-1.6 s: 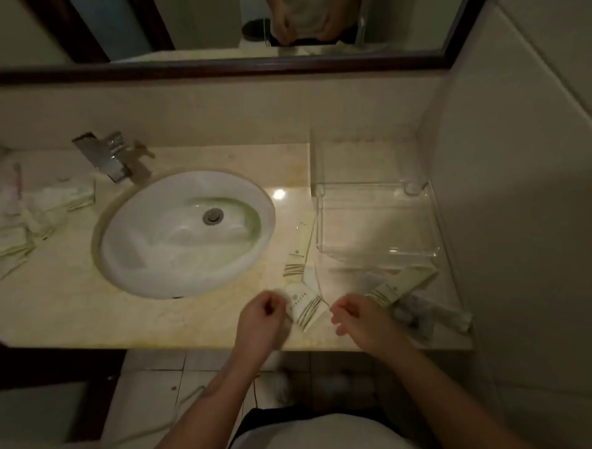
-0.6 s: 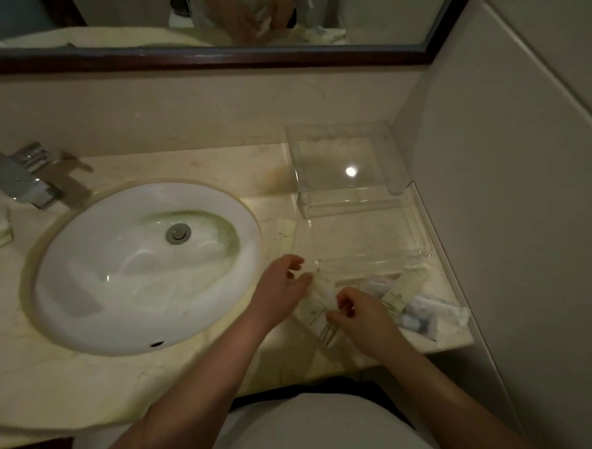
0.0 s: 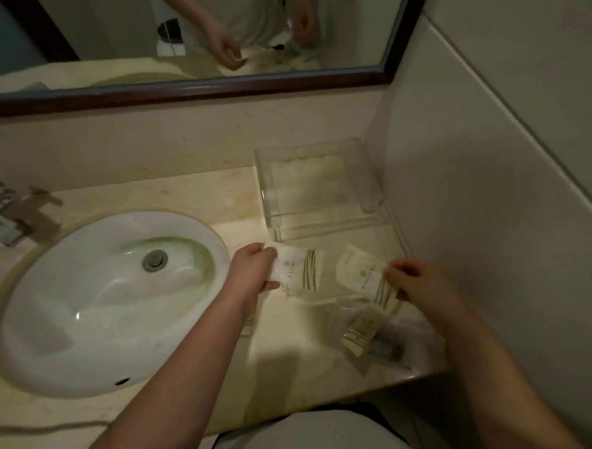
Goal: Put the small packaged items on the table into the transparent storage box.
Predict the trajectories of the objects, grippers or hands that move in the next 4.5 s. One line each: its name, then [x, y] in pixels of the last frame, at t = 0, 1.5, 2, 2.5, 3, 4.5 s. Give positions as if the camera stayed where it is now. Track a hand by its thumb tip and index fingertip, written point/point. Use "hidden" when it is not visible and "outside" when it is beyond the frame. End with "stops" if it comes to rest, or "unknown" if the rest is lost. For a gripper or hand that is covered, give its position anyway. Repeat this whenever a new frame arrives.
white striped sachet: [296, 269] [316, 263] [316, 268] stops
cream striped sachet: [367, 277] [349, 263] [353, 261] [358, 262] stops
long cream striped packet: [249, 324] [249, 324] [249, 324] [254, 279] [250, 262] [317, 242]
long cream striped packet: [364, 330] [364, 330] [364, 330] [359, 335] [370, 284] [320, 228]
left hand: [274, 251]/[279, 253] [330, 282]/[322, 271] [290, 274]/[298, 268] [260, 290]/[251, 287] [253, 261]/[253, 259] [326, 248]/[330, 239]
right hand: [385, 271]/[381, 274] [352, 265]/[359, 250] [360, 275]/[359, 267] [362, 335]/[353, 312] [369, 294]/[375, 290] [348, 229]/[340, 233]

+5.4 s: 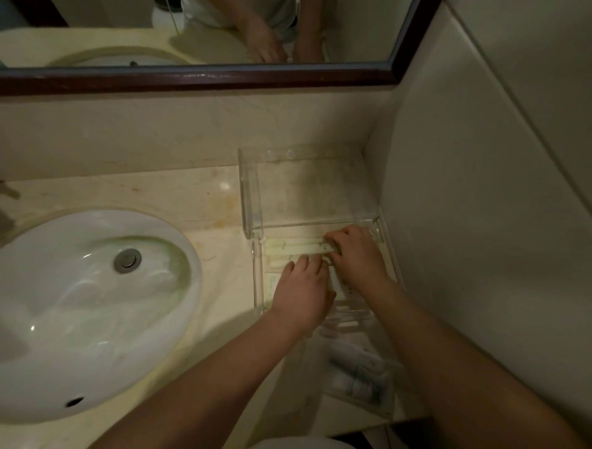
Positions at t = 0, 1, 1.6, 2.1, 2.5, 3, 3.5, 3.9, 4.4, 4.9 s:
long cream striped packet: [296, 260] [314, 274] stops
frosted packet with dark razor: [358, 379] [358, 379] [358, 379] [343, 365] [342, 355] [327, 336] [285, 277] [325, 294] [335, 293] [349, 298]
pale wrapped toothbrush: hidden hidden hidden [363, 339] [372, 335] [385, 329] [381, 306] [392, 296] [376, 250] [324, 249]
left hand: [334, 290]/[326, 265] [299, 292]/[302, 264] [308, 314]/[320, 295] [298, 334]/[307, 333] [336, 373]/[326, 336] [308, 325]/[312, 316] [263, 280]/[267, 271] [286, 297]/[301, 299] [284, 295]/[301, 300] [319, 320]/[337, 306]
right hand: [331, 252]/[326, 238] [347, 286]/[353, 268] [360, 306]/[363, 300] [346, 387]/[366, 354] [349, 388]/[366, 362] [381, 335]/[369, 334] [380, 310]/[369, 319] [389, 300]/[380, 310] [381, 264]/[373, 263] [339, 244]/[335, 243]

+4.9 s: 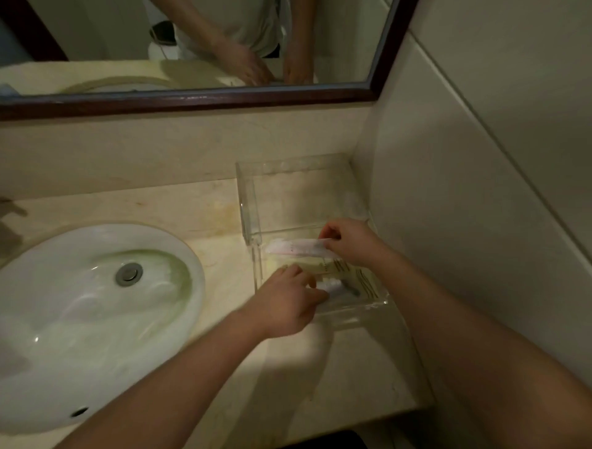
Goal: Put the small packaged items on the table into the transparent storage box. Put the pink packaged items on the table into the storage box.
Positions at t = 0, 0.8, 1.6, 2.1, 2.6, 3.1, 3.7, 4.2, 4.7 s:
frosted packet with dark razor: [337, 291] [317, 287] hidden hidden hidden hidden hidden [310, 290] [310, 290]
pale wrapped toothbrush: [310, 248] [288, 250] hidden hidden hidden hidden hidden [311, 243] [311, 243]
pink wrapped toothbrush: hidden hidden outside outside outside outside outside outside [119, 337]
small translucent striped packet: hidden hidden outside outside outside outside outside [3, 375] [186, 363]
left hand: [310, 311]/[327, 298] [302, 310]/[319, 294] [196, 310]/[206, 286] outside outside outside outside outside [147, 364]/[139, 373]
right hand: [323, 241]/[319, 241] [302, 245]/[300, 244] [229, 264]/[224, 255] outside outside outside outside outside/[5, 374] [187, 358]/[177, 359]

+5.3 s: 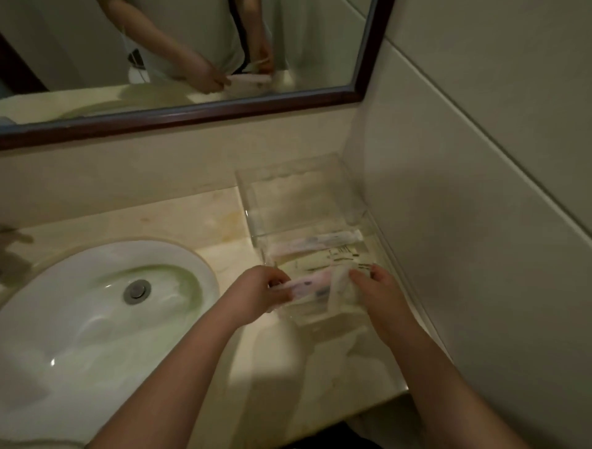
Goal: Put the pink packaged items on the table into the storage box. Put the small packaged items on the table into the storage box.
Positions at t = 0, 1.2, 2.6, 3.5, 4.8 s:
pink wrapped toothbrush: [308, 285] [294, 245] [311, 258] [324, 253] [324, 253]
small translucent striped packet: [348, 286] [352, 290] [347, 256] [296, 290] hidden
left hand: [291, 294]/[288, 297] [296, 237]/[290, 220] [290, 263]/[302, 250] [285, 305]/[288, 291] outside
right hand: [349, 275]/[343, 269] [351, 279]/[341, 271] [356, 238]/[351, 233] [302, 299]/[299, 280] outside

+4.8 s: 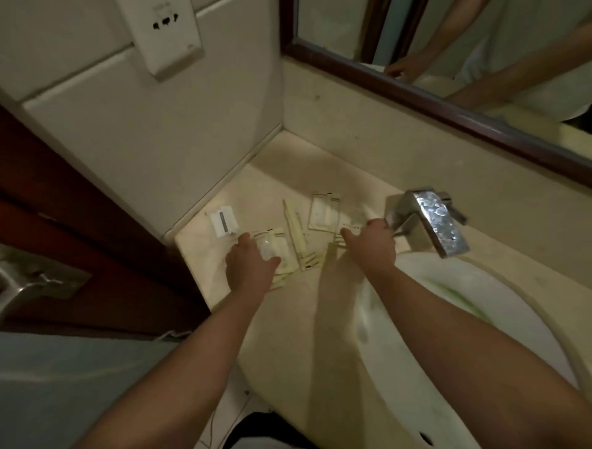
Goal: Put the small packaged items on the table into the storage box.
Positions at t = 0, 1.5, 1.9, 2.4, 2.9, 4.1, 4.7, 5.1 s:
small translucent striped packet: [276, 250] outside outside outside outside outside outside outside
cream sachet with logo: [351, 233] outside outside outside outside outside outside outside
left hand: [281, 259]/[249, 238] [587, 432]/outside outside outside outside outside outside outside
right hand: [342, 230]/[369, 226] outside outside outside outside outside outside outside

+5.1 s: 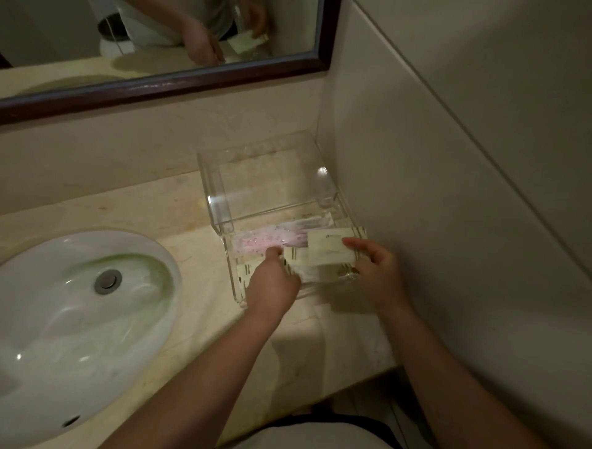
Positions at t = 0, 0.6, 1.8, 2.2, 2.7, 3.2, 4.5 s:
cream sachet with logo: [333, 246] [330, 229] hidden hidden hidden hidden hidden
cream striped sachet: outside outside outside outside outside outside [154, 333]
small translucent packet with white contents: outside outside outside outside outside outside [228, 340]
left hand: [293, 274]/[280, 248] [289, 279]/[290, 282] [144, 329]/[145, 316] outside outside outside [134, 351]/[142, 351]
right hand: [356, 264]/[344, 244] [340, 220]/[334, 214] [166, 287]/[164, 278] outside outside outside [229, 355]/[235, 321]

